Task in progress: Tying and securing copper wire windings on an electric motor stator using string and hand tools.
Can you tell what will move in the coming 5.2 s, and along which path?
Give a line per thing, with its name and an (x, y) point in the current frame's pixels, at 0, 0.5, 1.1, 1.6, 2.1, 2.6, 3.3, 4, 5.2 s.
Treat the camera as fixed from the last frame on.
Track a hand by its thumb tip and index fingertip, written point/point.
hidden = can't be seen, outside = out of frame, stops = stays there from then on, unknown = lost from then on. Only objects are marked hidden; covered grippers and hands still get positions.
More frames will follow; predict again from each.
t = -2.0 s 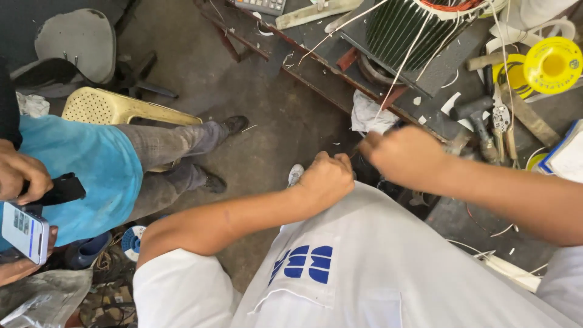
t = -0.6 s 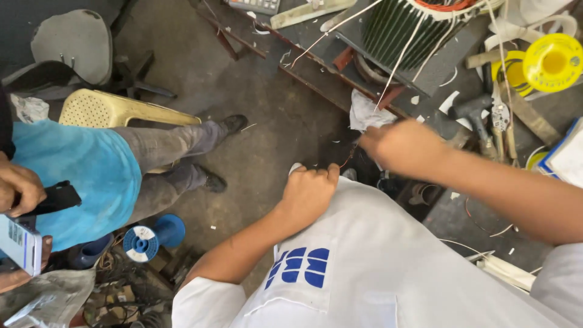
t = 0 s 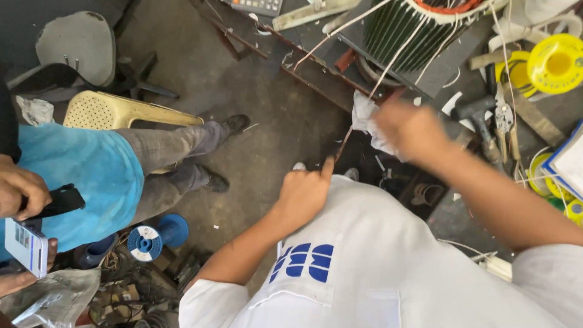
metal utility knife: hidden (428, 118) (401, 102) (379, 89) hidden hidden hidden hidden hidden
long white-sleeved copper lead wire: (378, 84) (356, 72) (388, 77) (384, 75) (384, 86) (383, 83) (377, 80) (383, 87) (381, 85)
left hand: (318, 182)/(328, 155) (288, 112)/(285, 87) (352, 164)/(348, 168) (348, 166)/(346, 170) (349, 168)/(345, 172) (347, 167)/(343, 173) (341, 170)/(339, 177) (343, 169)/(338, 179) (340, 172)/(328, 186)
right hand: (384, 126)/(377, 122) (393, 66)/(386, 64) (369, 146)/(367, 145) (384, 94)/(393, 96) (380, 128)/(389, 128) (362, 157)/(361, 152) (376, 107)/(384, 108) (365, 149)/(372, 153) (354, 149)/(359, 147)

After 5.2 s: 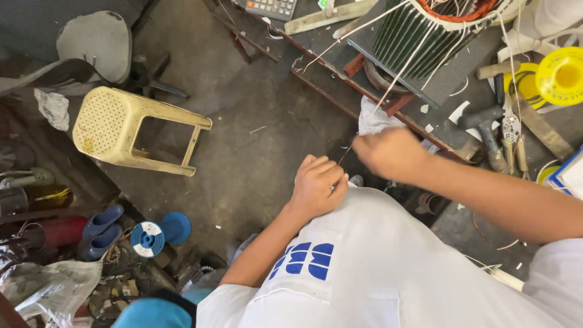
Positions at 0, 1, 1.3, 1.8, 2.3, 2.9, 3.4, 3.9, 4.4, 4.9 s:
metal utility knife: hidden (418, 110) hidden hidden hidden hidden hidden hidden (412, 170) (402, 120)
long white-sleeved copper lead wire: (389, 89) (373, 80) (392, 83) (390, 89) (393, 90) (395, 89) (391, 85) (384, 90) (365, 57) (385, 92)
left hand: (346, 173)/(334, 187) (276, 112)/(292, 118) (347, 166)/(332, 179) (351, 169)/(342, 182) (353, 172)/(343, 185) (345, 173)/(336, 187) (346, 174)/(336, 189) (339, 173)/(331, 181) (254, 103)/(268, 97) (345, 178)/(338, 186)
right hand: (360, 152)/(365, 150) (403, 65)/(396, 69) (374, 146)/(380, 149) (363, 149)/(366, 148) (374, 147)/(379, 146) (376, 153)/(381, 152) (389, 109)/(394, 111) (369, 149)/(373, 150) (416, 160)/(415, 144) (401, 142)/(389, 127)

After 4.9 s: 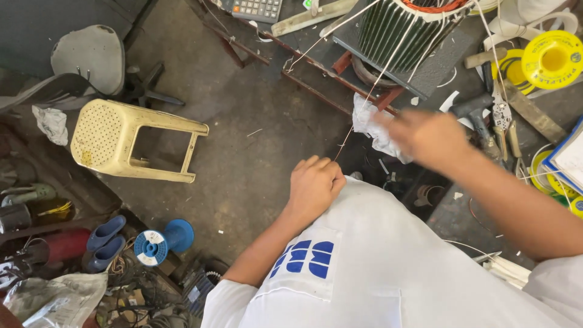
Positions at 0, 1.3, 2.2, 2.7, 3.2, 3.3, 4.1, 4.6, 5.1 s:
metal utility knife: (392, 113) hidden (407, 129) (395, 95) (383, 103) (383, 99) (385, 129) (423, 110) (367, 146)
long white-sleeved copper lead wire: (373, 87) (370, 84) (370, 34) (376, 87) (376, 85) (375, 82) (366, 85) (398, 48) (381, 89)
left hand: (339, 174)/(332, 183) (333, 170)/(322, 186) (241, 94)/(268, 86) (343, 174)/(334, 182) (338, 175)/(330, 186) (339, 174)/(330, 185) (322, 166)/(315, 173) (333, 155)/(343, 167) (345, 181)/(332, 190)
right hand: (392, 135)/(379, 121) (375, 137)/(368, 128) (406, 136)/(408, 116) (406, 109)/(398, 90) (399, 123)/(389, 108) (401, 119)/(388, 96) (388, 134)/(380, 117) (423, 119)/(427, 98) (389, 156)/(375, 144)

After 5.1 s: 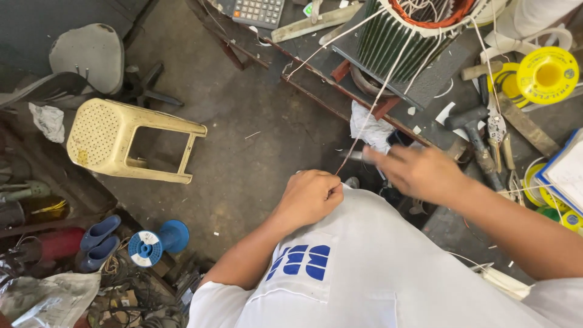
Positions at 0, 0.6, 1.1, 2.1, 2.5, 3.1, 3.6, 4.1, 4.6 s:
metal utility knife: (363, 157) (361, 159) (394, 141) (396, 109) (361, 154) (421, 121) (406, 104) (359, 159) (376, 112)
long white-sleeved copper lead wire: (376, 100) (376, 98) (359, 64) (376, 104) (370, 102) (397, 52) (376, 98) (373, 98) (370, 93)
left hand: (340, 192)/(327, 200) (332, 193)/(323, 201) (276, 122)/(267, 107) (337, 188)/(329, 199) (331, 189)/(327, 199) (308, 141)/(320, 150) (339, 196)/(330, 204) (335, 194)/(326, 203) (331, 195)/(323, 205)
right hand: (383, 167)/(370, 155) (383, 169)/(367, 154) (393, 148)/(392, 128) (411, 120)/(403, 100) (381, 166)/(361, 152) (421, 129)/(423, 105) (415, 116)/(409, 98) (379, 168)/(362, 154) (390, 135)/(383, 119)

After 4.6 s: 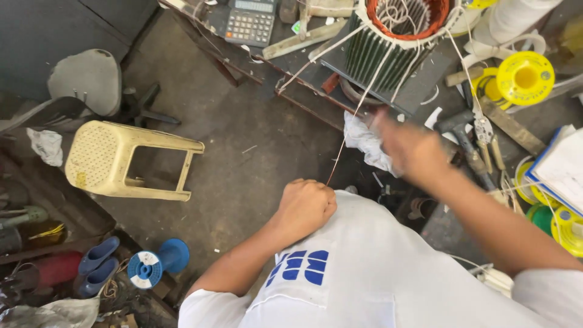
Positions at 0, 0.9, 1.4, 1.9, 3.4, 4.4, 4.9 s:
metal utility knife: (369, 118) (397, 154) (371, 165) (378, 127) (399, 129) (428, 156) (426, 155)
long white-sleeved copper lead wire: (362, 100) (331, 67) (373, 93) (365, 96) (378, 62) stops
short white-sleeved copper lead wire: (406, 73) (406, 73) (406, 73) (406, 73) (396, 93) (427, 90) (424, 92)
left hand: (330, 200)/(322, 211) (263, 112)/(247, 93) (343, 204)/(328, 211) (336, 203)/(325, 212) (362, 145)/(370, 145) (388, 153)/(390, 160) (387, 153)/(389, 160)
right hand: (384, 139)/(376, 125) (393, 161)/(394, 142) (388, 168)/(376, 157) (386, 145)/(376, 134) (395, 136)/(399, 129) (453, 133)/(422, 136) (438, 137)/(424, 124)

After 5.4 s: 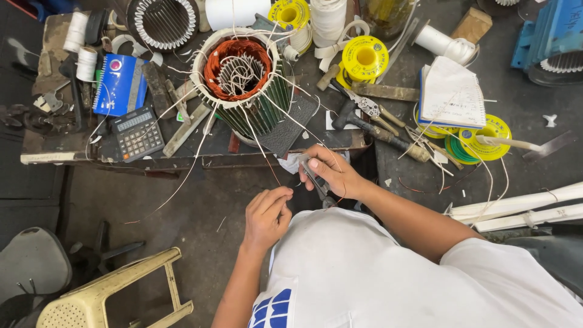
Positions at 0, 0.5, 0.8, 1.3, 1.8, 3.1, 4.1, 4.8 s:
metal utility knife: (316, 180) (310, 182) (300, 179) (289, 178) (283, 190) (282, 160) hidden hidden
short white-sleeved copper lead wire: (260, 148) (259, 149) (260, 149) (261, 151) (257, 151) (258, 149) (220, 159) (220, 161)
left hand: (284, 200)/(290, 199) (282, 199)/(290, 198) (281, 200)/(288, 199) (281, 202)/(287, 202) (279, 203)/(285, 203) (281, 198)/(289, 199) (265, 206)/(272, 208) (269, 205)/(273, 204)
right hand: (311, 162)/(299, 166) (303, 171)/(297, 172) (301, 172)/(298, 179) (291, 177)/(288, 176) (286, 188)/(293, 190) (283, 175)/(289, 174) (270, 180)/(277, 177) (270, 174)/(269, 170)

